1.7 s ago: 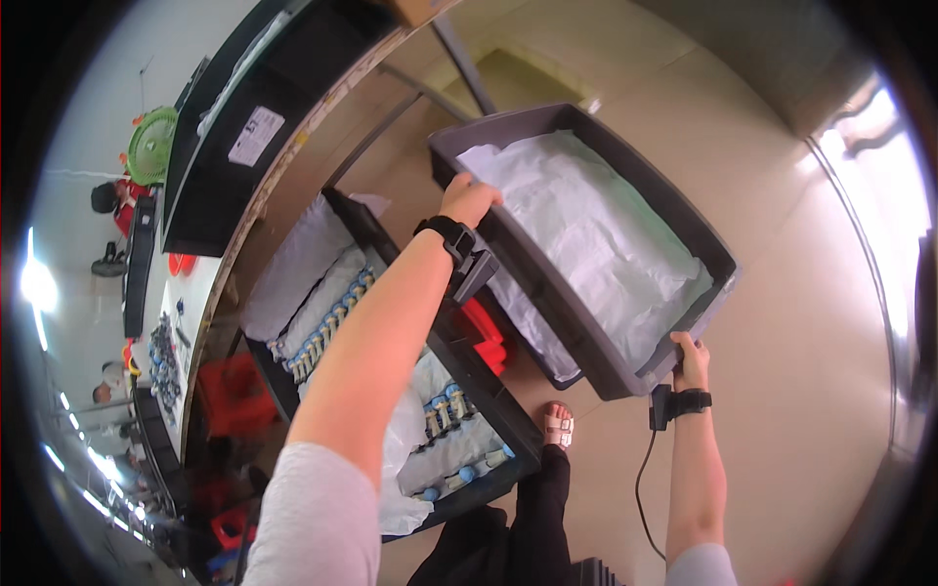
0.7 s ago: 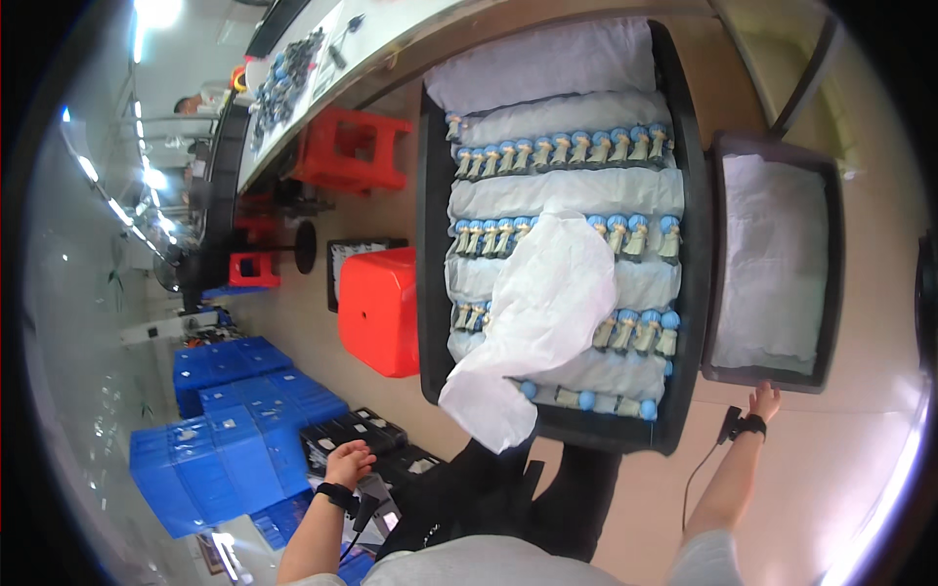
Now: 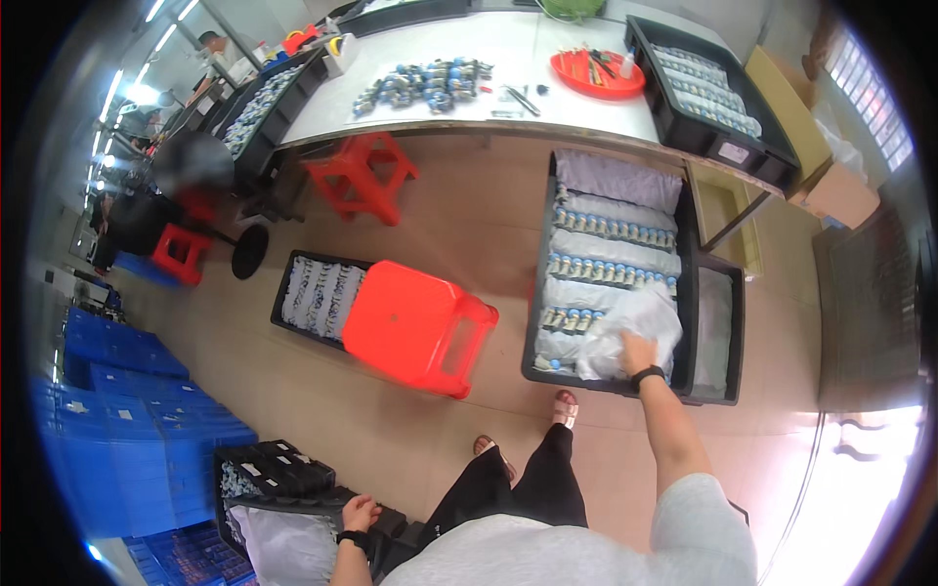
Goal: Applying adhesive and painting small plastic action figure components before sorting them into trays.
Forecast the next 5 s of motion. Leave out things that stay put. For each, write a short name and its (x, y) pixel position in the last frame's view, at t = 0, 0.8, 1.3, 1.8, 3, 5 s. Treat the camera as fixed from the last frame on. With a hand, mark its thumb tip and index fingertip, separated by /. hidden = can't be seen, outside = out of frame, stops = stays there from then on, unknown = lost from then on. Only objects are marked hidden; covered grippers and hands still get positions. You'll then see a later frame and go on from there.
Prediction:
crumpled white paper sheet: (630, 331) (626, 353) hidden hidden (566, 485) hidden
black tray with figures and white paper: (290, 542) (290, 542) (290, 542) (290, 542) (322, 550) outside
left hand: (372, 503)/(369, 497) (363, 426)/(361, 419) (381, 496)/(380, 492) (415, 572)/(417, 571) (369, 560)/(379, 552) (342, 481)/(363, 458)
right hand: (622, 352)/(620, 336) (643, 363)/(641, 345) (604, 278)/(595, 262) (261, 446)/(256, 448) (300, 585)/(307, 581) outside

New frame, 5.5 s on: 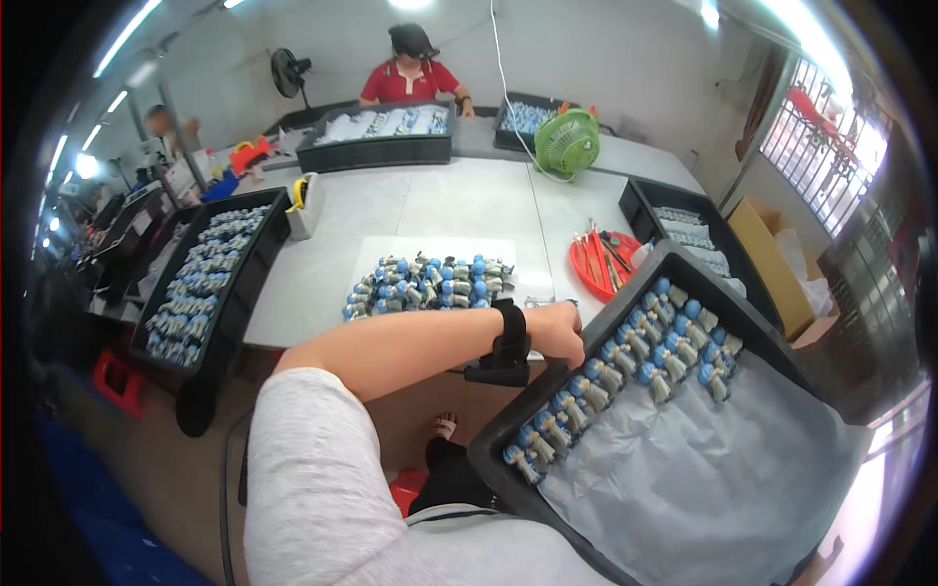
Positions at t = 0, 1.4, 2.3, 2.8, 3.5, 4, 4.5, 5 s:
black tray with figures and white paper: (689, 439) (453, 198) (403, 191) (403, 191) hidden hidden hidden hidden
left hand: (570, 360)/(569, 354) (337, 180)/(334, 184) (215, 243)/(202, 228) (397, 576)/(394, 580) (309, 558)/(310, 557) outside outside outside
right hand: (836, 539)/(822, 530) (623, 153)/(613, 177) (631, 112)/(626, 106) (382, 134)/(376, 105) (193, 478)/(175, 479) (260, 583)/(252, 585) outside outside

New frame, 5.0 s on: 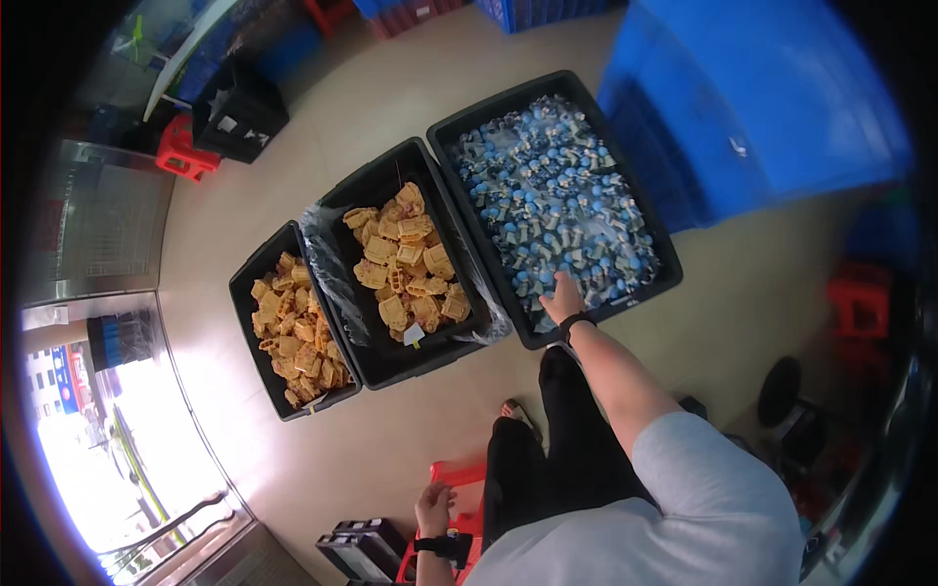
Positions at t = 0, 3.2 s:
right hand: (543, 297)/(556, 278) (542, 345)/(536, 266)

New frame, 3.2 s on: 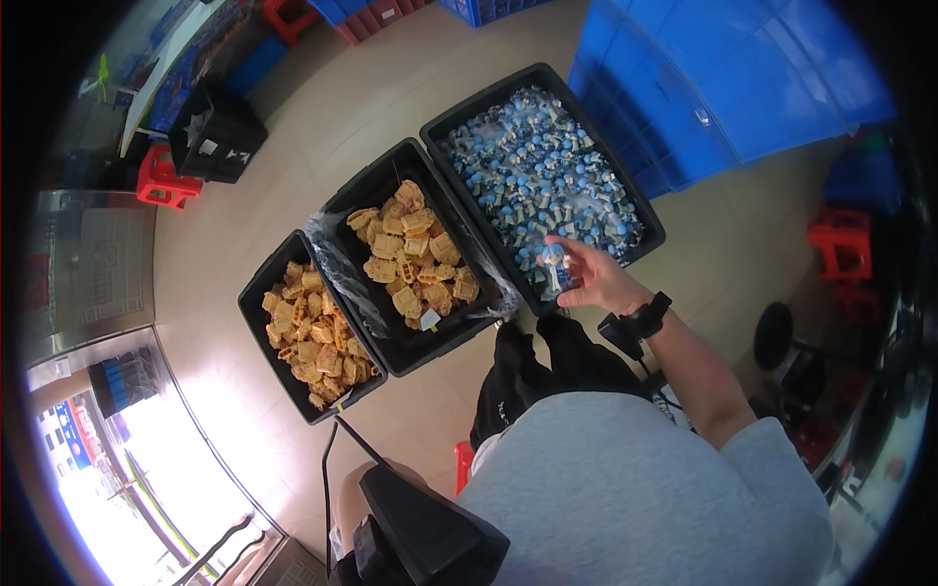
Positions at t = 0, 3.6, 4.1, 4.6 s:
bagged blue-haired figure: (553, 268) (587, 216) hidden hidden
right hand: (563, 303)/(547, 241) (574, 218)/(582, 221) (566, 282)/(568, 278) (538, 273)/(535, 270)

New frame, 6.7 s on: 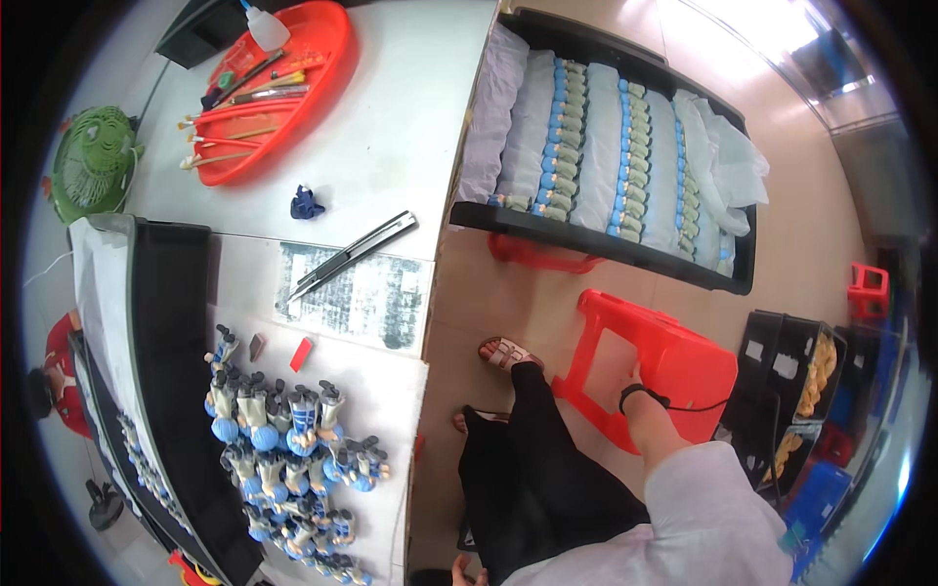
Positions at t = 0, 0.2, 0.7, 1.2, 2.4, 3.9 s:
red plastic stool: (655, 369) (635, 374) (597, 350) hidden hidden (530, 407)
blue-haired action figure: (369, 466) (369, 466) (369, 466) (369, 466) (369, 466) (398, 461)
left hand: (481, 571)/(465, 557) (463, 570)/(450, 559) (453, 558)/(448, 547) (495, 533)/(491, 527) (413, 498)/(387, 498) (391, 476)/(364, 458)
right hand: (613, 405)/(610, 393) (578, 410)/(575, 396) (493, 384)/(482, 372) (558, 378)/(554, 388) (528, 373)/(520, 360) (420, 450)/(413, 441)

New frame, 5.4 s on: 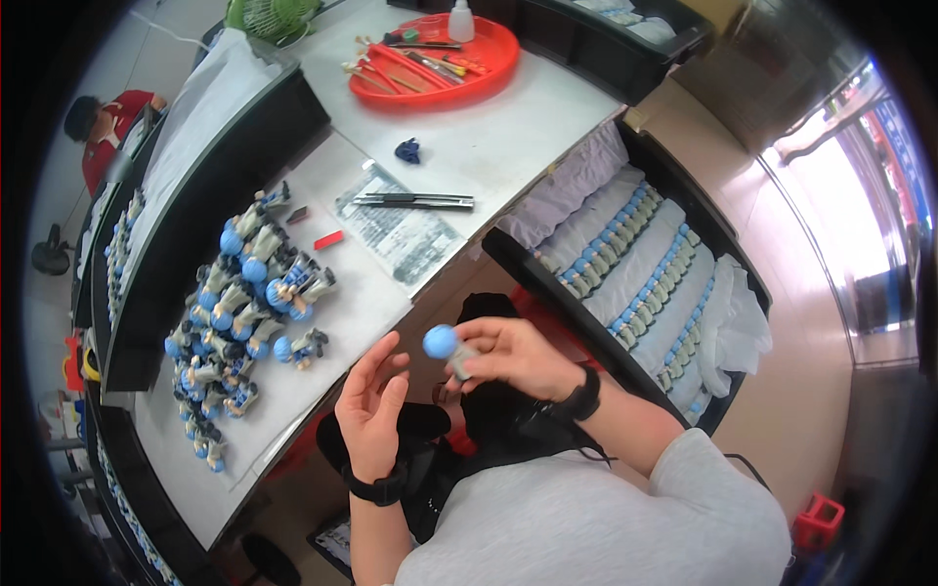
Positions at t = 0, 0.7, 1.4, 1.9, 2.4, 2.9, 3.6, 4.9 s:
blue-haired action figure: (451, 352) (562, 251) hidden hidden hidden hidden hidden hidden
blue-haired action figure: (300, 347) (300, 347) (314, 361) (341, 386) (349, 387) (352, 385) (355, 387) (361, 391)
left hand: (399, 378)/(391, 349) (411, 380)/(408, 362) (314, 368)/(298, 348) (317, 389)/(317, 355) (319, 387)/(327, 359) (321, 383)/(332, 357) (326, 384)/(337, 358) (328, 384)/(345, 364)
right hand: (471, 355)/(455, 336) (558, 248)/(571, 253) (370, 364)/(329, 337) (369, 391)/(359, 371) (376, 393)/(367, 373) (377, 396)/(369, 376) (378, 396)/(372, 378) (383, 405)/(378, 379)

